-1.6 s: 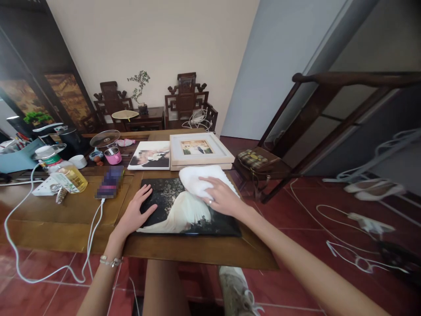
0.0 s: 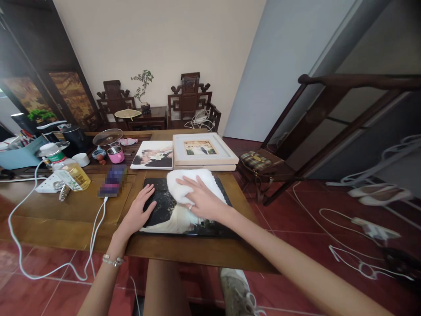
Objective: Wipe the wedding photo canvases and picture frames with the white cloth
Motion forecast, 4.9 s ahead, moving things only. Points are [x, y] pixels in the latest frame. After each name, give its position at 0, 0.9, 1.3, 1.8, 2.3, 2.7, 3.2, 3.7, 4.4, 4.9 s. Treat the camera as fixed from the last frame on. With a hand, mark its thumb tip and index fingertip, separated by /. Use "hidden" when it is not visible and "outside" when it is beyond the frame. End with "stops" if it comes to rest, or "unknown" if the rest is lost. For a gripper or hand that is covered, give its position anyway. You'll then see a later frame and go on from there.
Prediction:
white cloth: [193, 186] [194, 181] [197, 216] [210, 178] [219, 230] [207, 179] [204, 230] [202, 181] [197, 190] [196, 220]
right hand: [187, 204]/[183, 204] [187, 195]/[180, 191] [194, 249]/[187, 245] [206, 192]/[204, 195] [228, 266]/[226, 273] [201, 193]/[199, 194] [211, 267]/[206, 271] [194, 196]/[192, 196] [194, 209]/[188, 207] [191, 255]/[188, 253]

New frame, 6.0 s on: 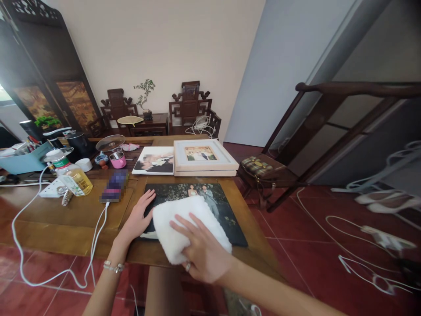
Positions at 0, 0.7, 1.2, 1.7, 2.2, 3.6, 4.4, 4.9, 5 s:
white cloth: [188, 226] [193, 211] [189, 202] [188, 205] [187, 216] [209, 187] [209, 187] [209, 241] [199, 224]
right hand: [182, 265]/[180, 258] [183, 241]/[180, 236] [180, 228]/[177, 223] [177, 226]/[174, 221] [177, 246]/[175, 239] [201, 200]/[200, 201] [200, 200]/[200, 200] [205, 274]/[202, 275] [194, 252]/[190, 251]

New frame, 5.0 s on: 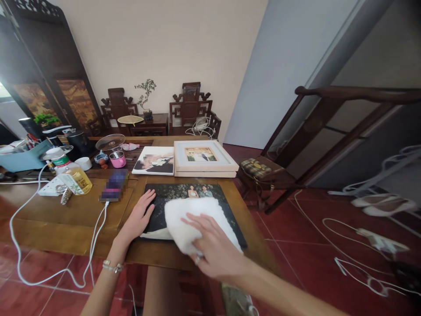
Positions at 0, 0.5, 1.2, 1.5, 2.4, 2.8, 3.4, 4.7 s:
white cloth: [199, 225] [175, 209] [159, 182] [186, 183] [234, 183] [218, 199] [216, 188] [221, 207]
left hand: [154, 205]/[158, 194] [141, 194]/[146, 182] [157, 207]/[160, 199] [157, 207]/[161, 198] [157, 206]/[159, 193] stops
right hand: [193, 252]/[189, 251] [168, 242]/[164, 238] [150, 189]/[151, 185] [180, 189]/[186, 196] [243, 207]/[228, 209] [227, 225]/[213, 222] [222, 208]/[208, 204] [232, 232]/[212, 227]

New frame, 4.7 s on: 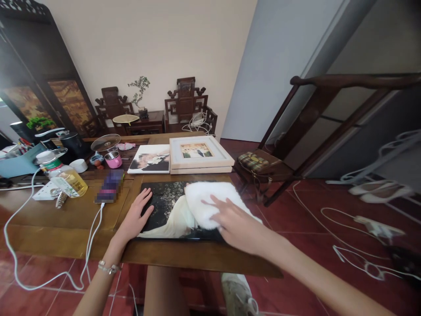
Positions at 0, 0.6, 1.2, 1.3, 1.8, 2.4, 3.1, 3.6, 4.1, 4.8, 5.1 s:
white cloth: [216, 203] [206, 191] [225, 242] [225, 240] [203, 184] [203, 207] [198, 245] [186, 182] [184, 226] [171, 226] [181, 211]
right hand: [227, 227]/[208, 224] [213, 211]/[199, 209] [241, 289]/[222, 281] [239, 288]/[220, 280] [208, 203]/[196, 202] [207, 235]/[192, 230] [193, 291]/[188, 279] [181, 202]/[173, 196] [176, 264]/[171, 251] [169, 265]/[163, 253] unknown

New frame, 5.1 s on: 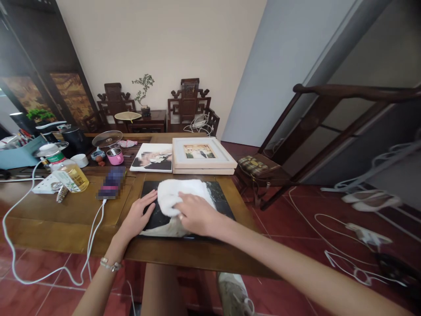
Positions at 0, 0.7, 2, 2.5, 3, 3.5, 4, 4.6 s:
white cloth: [184, 211] [204, 183] [223, 224] [198, 196] [210, 192] [191, 232] [207, 186] [203, 201]

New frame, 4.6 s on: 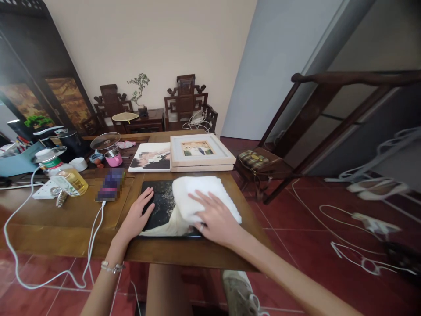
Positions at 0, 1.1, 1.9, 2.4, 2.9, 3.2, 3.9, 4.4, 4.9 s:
white cloth: [203, 198] [211, 187] [185, 190] [184, 193] [207, 184] [227, 234] [225, 192] [234, 189] hidden
dark wedding photo panel with stand: [187, 209] [187, 209] [187, 209] [187, 209] [187, 209] [187, 209] [191, 194] [201, 208] [186, 216]
right hand: [196, 222]/[192, 220] [204, 205]/[201, 204] [170, 210]/[168, 207] [171, 211]/[170, 209] [200, 199]/[196, 200] [228, 267]/[230, 280] [217, 223]/[211, 215] [261, 186]/[249, 184] unknown

